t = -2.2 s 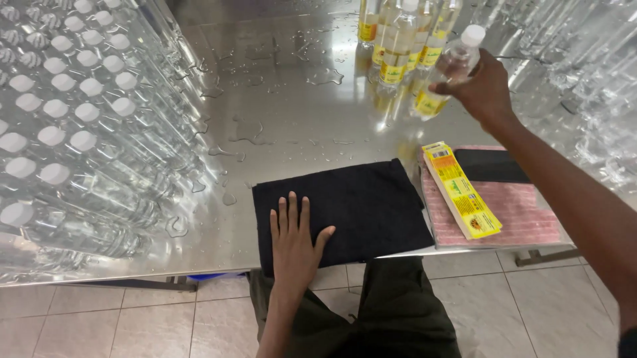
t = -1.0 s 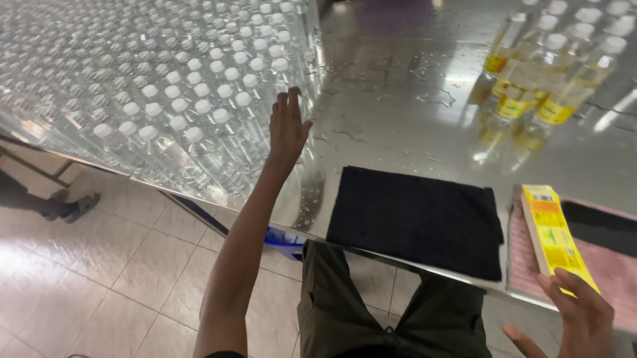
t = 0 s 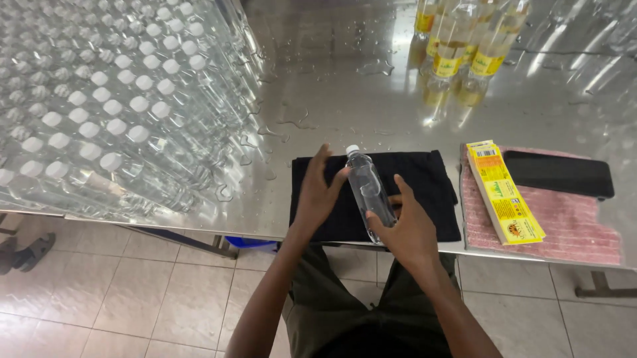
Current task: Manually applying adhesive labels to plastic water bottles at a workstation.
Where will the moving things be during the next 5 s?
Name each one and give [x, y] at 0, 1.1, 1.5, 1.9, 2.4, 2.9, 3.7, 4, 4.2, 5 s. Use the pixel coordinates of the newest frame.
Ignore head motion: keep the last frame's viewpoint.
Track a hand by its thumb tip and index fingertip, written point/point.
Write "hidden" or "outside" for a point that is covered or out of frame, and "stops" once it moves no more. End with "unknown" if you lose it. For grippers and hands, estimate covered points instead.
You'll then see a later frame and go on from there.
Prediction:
clear water bottle with white cap: [369, 194] [344, 199] [348, 198] [371, 193] stops
yellow adhesive label: hidden hidden hidden hidden [501, 189] [481, 248] [420, 299] [425, 313] [420, 308] [407, 294]
folded black cloth: [376, 197] [395, 191] [394, 193] [371, 197] stops
left hand: [350, 172]/[327, 148] [373, 197]/[370, 191] [348, 201]/[350, 195] [294, 220]/[283, 203] [327, 224]/[331, 210] [397, 276]/[382, 239] [397, 287]/[397, 281] [408, 293]/[412, 287] [402, 291]/[411, 284] [391, 290]/[382, 270]
right hand: [367, 215]/[397, 177] [349, 237]/[361, 232] [348, 239]/[365, 227] [372, 230]/[393, 211] [504, 255]/[509, 218] [538, 276]/[555, 274] [403, 300]/[402, 277] [418, 295]/[419, 289] [426, 294]/[430, 294] [429, 292]/[429, 290]

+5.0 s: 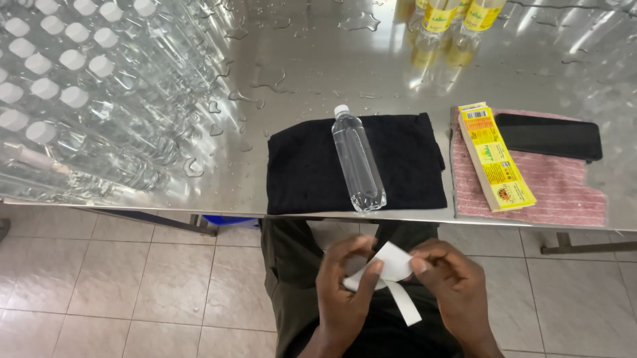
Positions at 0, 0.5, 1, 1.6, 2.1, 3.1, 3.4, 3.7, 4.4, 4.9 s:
yellow adhesive label: [392, 266] [396, 264] [372, 262] [410, 268] [351, 252] [392, 215] [370, 200] [361, 176] stops
white label backing paper: [401, 300] [365, 290] [283, 244] hidden hidden hidden hidden hidden hidden hidden
left hand: [376, 264]/[365, 243] [373, 301]/[380, 256] [256, 244]/[263, 235] [247, 252]/[247, 246] [326, 291]/[318, 262] [361, 347]/[385, 340] [351, 213]/[342, 206] [346, 179]/[328, 169] [347, 182]/[331, 169] [347, 180]/[330, 164]
right hand: [414, 262]/[414, 261] [383, 287]/[379, 281] [417, 275]/[419, 262] [455, 266]/[445, 271] [342, 357]/[330, 319] [410, 216]/[420, 209] [389, 202]/[397, 200] [383, 175]/[392, 167] [385, 170]/[392, 166] [376, 171]/[384, 167]

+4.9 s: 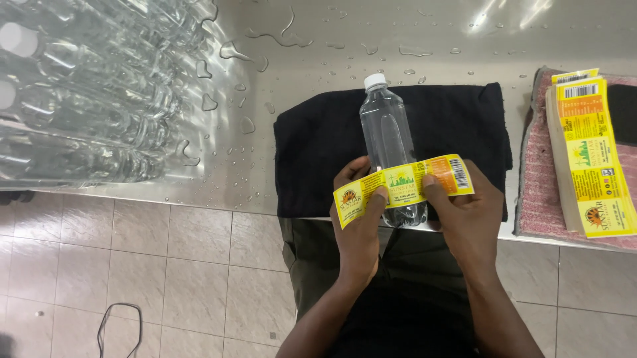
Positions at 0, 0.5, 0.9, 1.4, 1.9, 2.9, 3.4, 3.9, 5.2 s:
clear water bottle with white cap: [391, 150] [408, 186] [356, 260] [352, 302] outside [515, 254] outside hidden outside
clear water bottle with white cap: hidden hidden hidden hidden hidden hidden hidden outside [400, 136]
yellow adhesive label: [402, 185] [422, 242] [411, 310] [394, 354] [364, 323] [450, 248] outside hidden outside
left hand: [384, 190]/[361, 161] [362, 263]/[353, 194] [324, 286]/[300, 198] [378, 341]/[318, 244] outside [426, 252]/[414, 188] [374, 188]/[346, 145] [358, 190]/[338, 145] [338, 195]/[330, 151]
right hand: [423, 176]/[433, 166] [414, 264]/[457, 207] [414, 292]/[460, 221] [377, 318]/[386, 218] [405, 308]/[447, 252] [476, 253]/[504, 182] outside [239, 30]/outside [395, 120]/[420, 96]

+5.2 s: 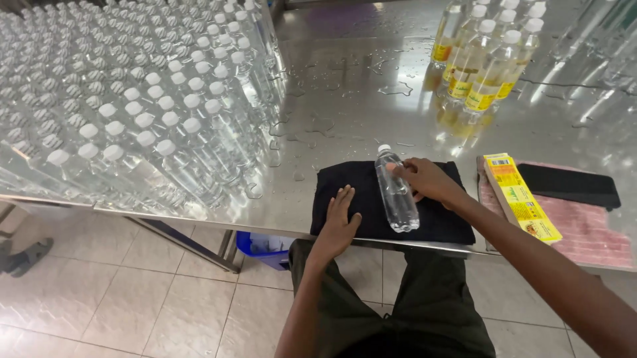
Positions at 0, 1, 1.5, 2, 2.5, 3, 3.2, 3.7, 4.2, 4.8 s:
clear water bottle with white cap: [396, 189] [372, 193] [376, 194] [363, 186] [407, 191] [384, 193] stops
left hand: [357, 216]/[352, 191] [323, 212]/[326, 183] [337, 203]/[325, 182] [337, 213]/[338, 196] [336, 216]/[343, 200] [335, 214]/[342, 197] [343, 214]/[349, 197] [346, 215]/[351, 198] [353, 219]/[350, 197] [375, 240]/[383, 228]
right hand: [392, 170]/[407, 166] [387, 231]/[387, 203] [392, 248]/[358, 225] [365, 226]/[375, 201] [411, 232]/[415, 205] [399, 223]/[396, 202] [414, 223]/[418, 198] [423, 208]/[436, 204] [448, 226]/[449, 214] [569, 242]/[558, 241]

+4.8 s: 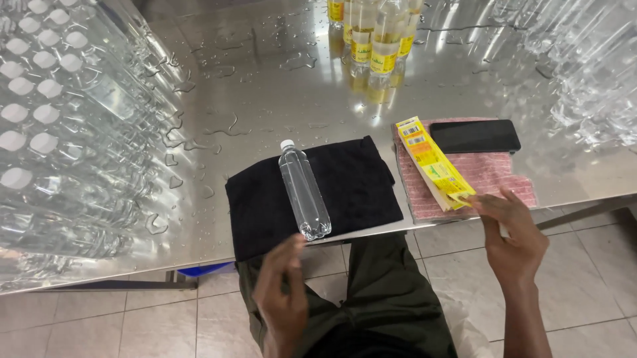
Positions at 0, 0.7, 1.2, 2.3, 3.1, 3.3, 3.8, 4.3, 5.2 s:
yellow adhesive label: [438, 167] [371, 260] [374, 268] [357, 292] [352, 288] [341, 304] [314, 293] [313, 281] [353, 295]
white label backing paper: hidden hidden hidden [367, 331] [323, 315] [316, 312] [298, 306] [291, 293] hidden
left hand: [295, 259]/[300, 244] [361, 260]/[360, 248] [364, 269]/[360, 264] [338, 272]/[327, 261] [351, 339]/[345, 294] [332, 327]/[338, 296] [282, 295]/[302, 287] [272, 281]/[296, 274] [214, 298]/[207, 295]
right hand: [486, 207]/[476, 209] [385, 262]/[391, 250] [376, 273]/[375, 259] [420, 261]/[425, 251] [370, 308]/[368, 306] [343, 326]/[340, 323] [311, 305]/[312, 307] [300, 294]/[297, 291] [381, 300]/[379, 294]

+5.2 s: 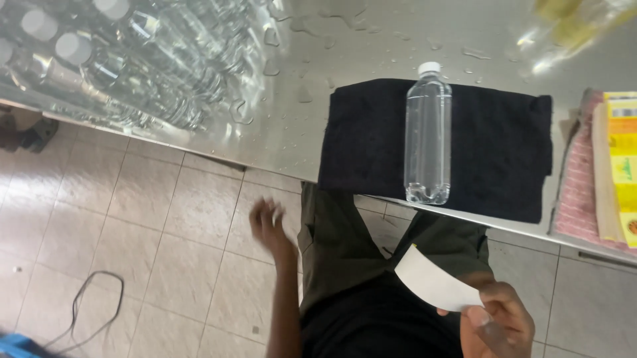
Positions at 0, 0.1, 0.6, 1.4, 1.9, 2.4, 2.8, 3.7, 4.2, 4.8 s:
clear water bottle with white cap: [428, 135] [428, 135] [428, 135] [428, 135] [428, 135] [428, 135] [428, 135] [439, 137] [413, 184] [411, 205]
yellow adhesive label: [438, 283] [436, 289] [434, 280] [439, 204] [435, 167] [434, 167] [434, 167] [449, 179] [459, 233] [444, 261]
left hand: [273, 207]/[267, 201] [301, 252]/[308, 249] [407, 309]/[402, 278] [417, 208]/[401, 205] [420, 159]/[403, 143] [420, 158]/[404, 143] [418, 158]/[402, 143] [424, 185]/[408, 149] [441, 199]/[387, 109] [462, 238]/[398, 149]
right hand: [473, 306]/[471, 297] [469, 311]/[467, 300] outside/[440, 336] [456, 216]/[476, 205] [447, 179]/[470, 154] [445, 186]/[471, 157] [445, 186]/[472, 156] [439, 203]/[485, 162] [456, 248]/[493, 183] [419, 251]/[468, 191]

